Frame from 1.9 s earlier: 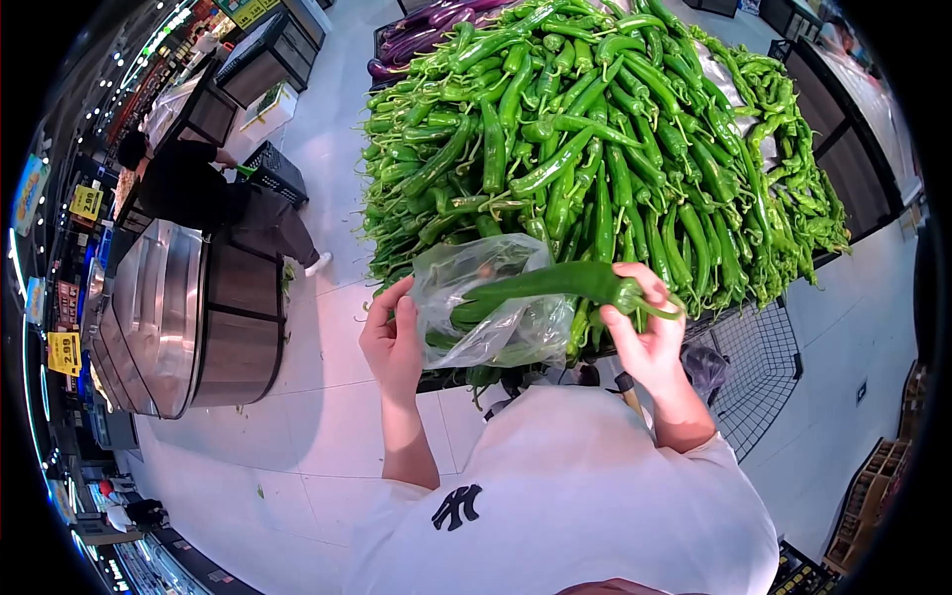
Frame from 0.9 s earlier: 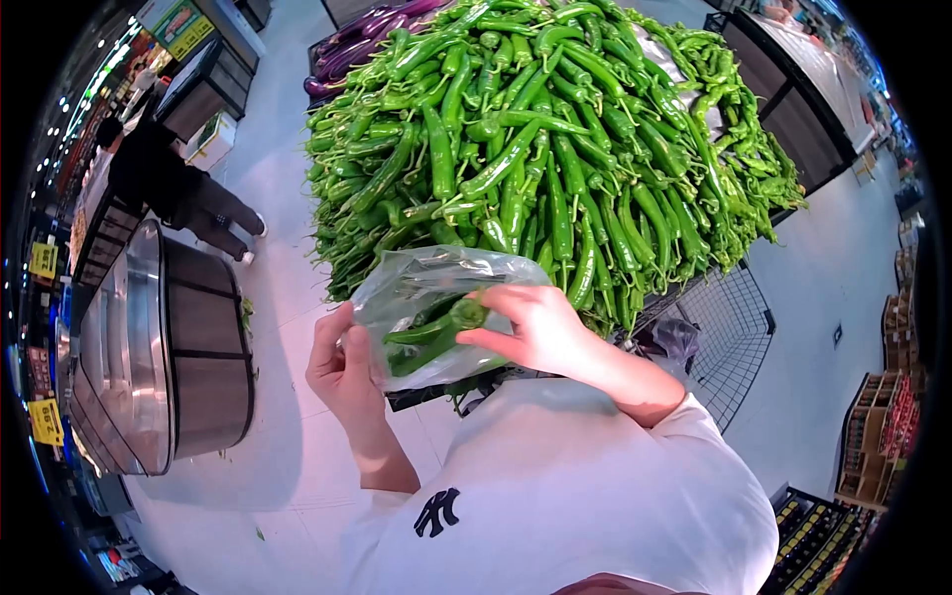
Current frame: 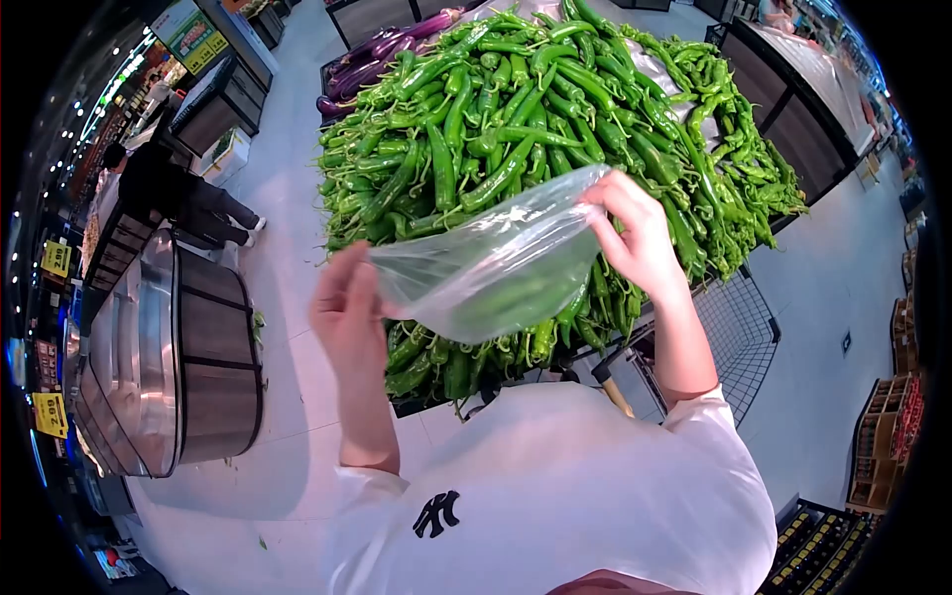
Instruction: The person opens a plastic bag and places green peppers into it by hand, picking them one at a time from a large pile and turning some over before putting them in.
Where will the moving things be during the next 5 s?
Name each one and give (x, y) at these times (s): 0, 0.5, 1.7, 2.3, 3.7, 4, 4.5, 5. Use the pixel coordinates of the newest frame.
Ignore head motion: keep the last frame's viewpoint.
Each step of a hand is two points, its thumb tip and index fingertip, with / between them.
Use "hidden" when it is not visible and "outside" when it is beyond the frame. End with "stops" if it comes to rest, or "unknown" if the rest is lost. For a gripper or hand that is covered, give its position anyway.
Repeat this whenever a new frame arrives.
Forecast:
clear plastic bag: (491, 265) (517, 249) (586, 248) (569, 281) stops
left hand: (357, 270)/(354, 247) (402, 261)/(397, 232) (593, 277)/(600, 251) (551, 321)/(538, 264) (573, 311)/(569, 288) (566, 309)/(565, 297) (580, 336)/(585, 291) (565, 315)/(567, 291)
right hand: (590, 209)/(590, 201) (619, 187)/(619, 191) (657, 231)/(668, 229) (621, 290)/(621, 231) (683, 334)/(683, 342) (688, 327)/(689, 333) (645, 313)/(651, 308) (592, 270)/(591, 254)

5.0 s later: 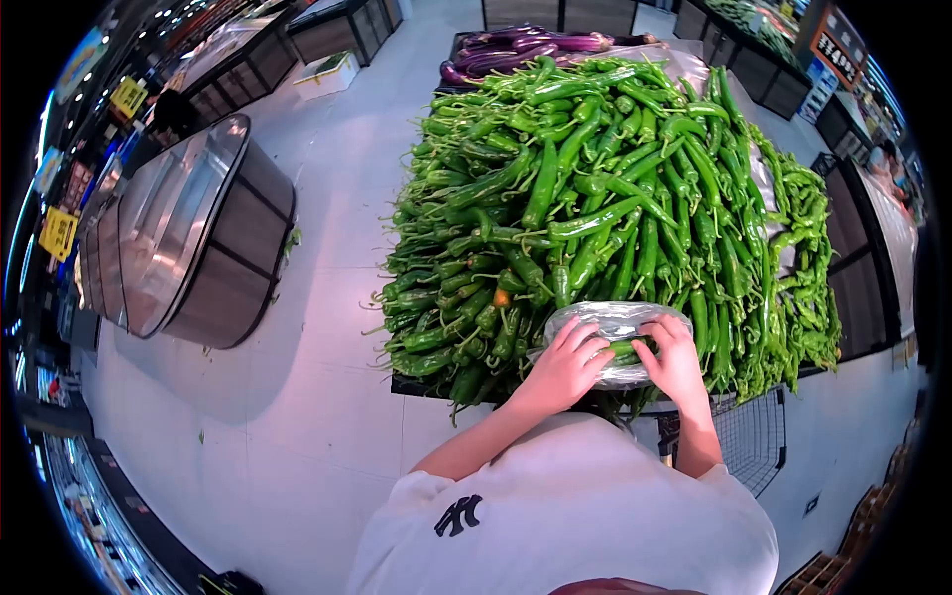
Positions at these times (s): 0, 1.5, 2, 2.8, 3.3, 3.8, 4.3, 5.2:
long dark green pepper: hidden hidden hidden (713, 272) (742, 275) (666, 386) (620, 394) (685, 360)
left hand: (597, 376)/(610, 356) (600, 427)/(596, 427) (565, 453)/(572, 437) (539, 435)/(540, 428) (620, 424)/(624, 406) (630, 374)/(639, 344) (603, 398)/(599, 374) (572, 370)/(563, 338)
right hand: (639, 347)/(645, 332) (651, 395)/(664, 382) (553, 465)/(530, 424) (709, 308)/(717, 296) (762, 273)/(757, 272) (714, 431)/(707, 436) (665, 413)/(665, 394) (725, 370)/(728, 356)

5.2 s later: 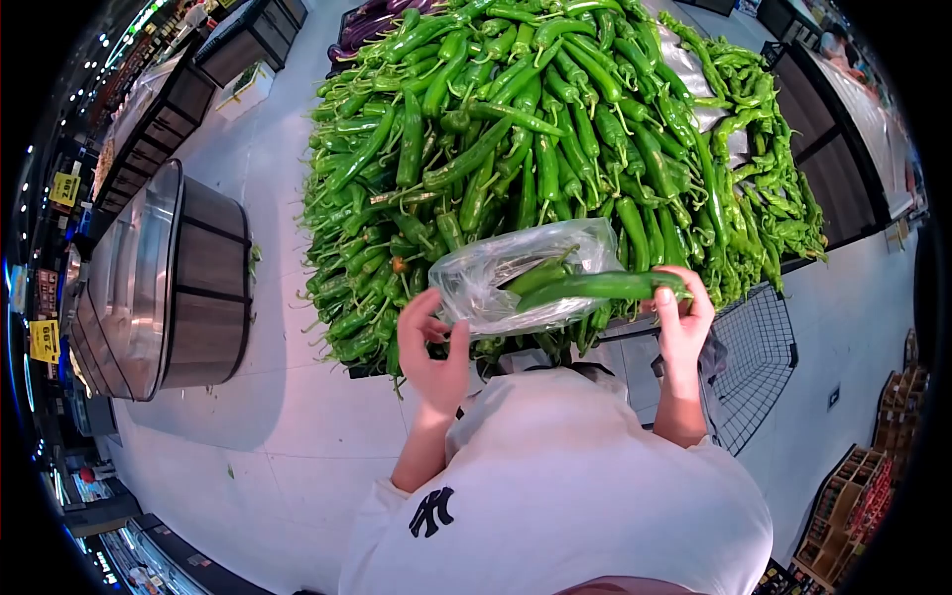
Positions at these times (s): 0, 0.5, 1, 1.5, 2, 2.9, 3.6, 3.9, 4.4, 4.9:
long dark green pepper: (595, 287) (544, 274) (528, 275) hidden hidden hidden hidden hidden hidden hidden
long curved green pepper: (470, 156) (470, 156) (470, 156) (470, 156) (466, 161) (567, 346) (556, 328) (578, 366) (581, 359) (571, 249)
left hand: (459, 326)/(433, 295) (469, 278)/(421, 236) (469, 280)/(419, 236) (478, 354)/(476, 350) (502, 367)/(503, 365) (533, 373)/(523, 334) (514, 365)/(501, 336) (505, 376)/(510, 370) (502, 359)/(519, 362) (498, 340)/(502, 312)
right hand: (652, 289)/(654, 271) (569, 273)/(588, 246) (541, 267)/(542, 249) (578, 169)/(591, 156) (467, 177)/(450, 163) (584, 359)/(595, 319) (621, 339)/(621, 296) (627, 356)/(615, 306) (643, 358)/(620, 314) (609, 254)/(641, 249)

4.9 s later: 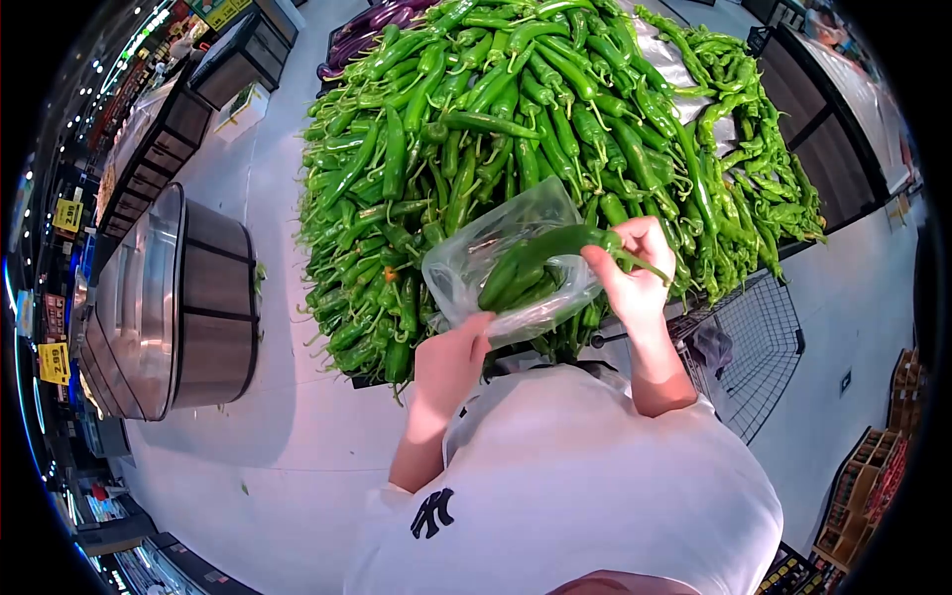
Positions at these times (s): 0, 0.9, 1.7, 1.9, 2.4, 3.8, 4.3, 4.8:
clear plastic bag: (512, 265) (516, 274) (526, 281) stops
long curved green pepper: (544, 247) (529, 282) hidden hidden hidden hidden hidden hidden
thick green pepper with pale marks: (632, 159) (632, 159) (645, 146) (700, 159) (477, 383) (580, 328) (569, 319) (560, 331)
left hand: (484, 342)/(486, 314) (510, 351)/(517, 335) (507, 370)/(505, 340) (503, 374)/(496, 340) (428, 412)/(435, 348) (495, 357)/(475, 318) (508, 364)/(487, 323) (478, 363)/(476, 351)
right hand: (582, 249)/(613, 242) (561, 293)/(549, 284) (679, 190)/(680, 185) (736, 191)/(736, 190) (563, 356)/(567, 349) (608, 343)/(628, 276) (614, 334)/(635, 269) (629, 328)/(630, 290)

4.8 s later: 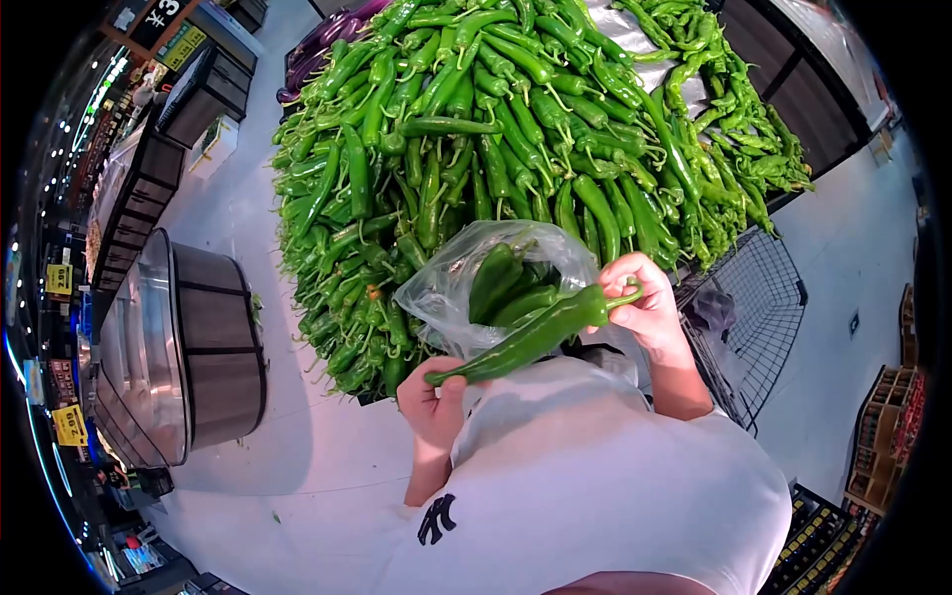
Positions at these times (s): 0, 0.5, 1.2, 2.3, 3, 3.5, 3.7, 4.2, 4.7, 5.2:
clear plastic bag: (498, 286) (498, 286) (494, 297) (505, 295) (490, 298) (510, 301) (518, 303) (523, 312) (521, 297) (521, 297)
thick green pepper with pale marks: (533, 338) (578, 351) (518, 298) hidden hidden hidden hidden hidden hidden hidden
thick glossy green pepper: (592, 144) (592, 144) (592, 144) (592, 144) (592, 144) (592, 144) (592, 144) (609, 142) (634, 125) (529, 304)
left hand: (463, 374)/(460, 361) (475, 366)/(506, 393) (468, 365)/(477, 357) (461, 351)/(464, 344) (444, 351)/(438, 340) (476, 372)/(458, 347) (468, 382)/(440, 350) (446, 369)/(420, 351) (552, 416)/(566, 368) (438, 356)/(441, 324)
right hand: (611, 319)/(607, 279) (636, 333)/(620, 290) (550, 273)/(558, 249) (575, 291)/(598, 259) (566, 239)/(563, 233) (582, 232)/(591, 212) (618, 188)/(637, 175) (595, 169)/(607, 161) (719, 117)/(712, 126) (643, 245)/(626, 251)

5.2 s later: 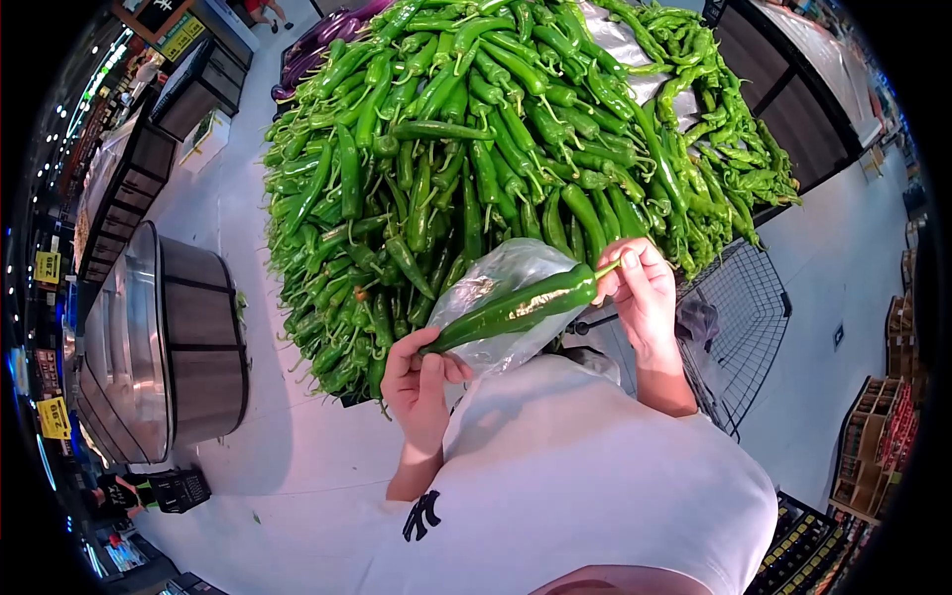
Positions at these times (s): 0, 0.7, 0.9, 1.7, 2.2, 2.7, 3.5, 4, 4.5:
clear plastic bag: (503, 302) (503, 302) (503, 302) (503, 302) (524, 305) (499, 318) (481, 312) (468, 331) (495, 337)
thick glossy green pepper: (518, 308) (549, 314) (558, 297) (614, 298) (601, 316) (503, 328) hidden hidden hidden
left hand: (426, 357)/(429, 326) (444, 346)/(464, 389) (475, 355)/(490, 398) (522, 337)/(499, 321) (475, 341)/(452, 318) (418, 289)/(460, 285) (386, 283)/(423, 258) (401, 326)/(419, 305) (414, 353)/(430, 338)
right hand: (630, 254)/(613, 259) (657, 256)/(646, 266) (636, 286)/(607, 245) (680, 266)/(647, 257) (638, 304)/(634, 278) (548, 308)/(556, 280) (500, 317)/(503, 308) (510, 325)/(513, 316) (473, 152)/(490, 103)

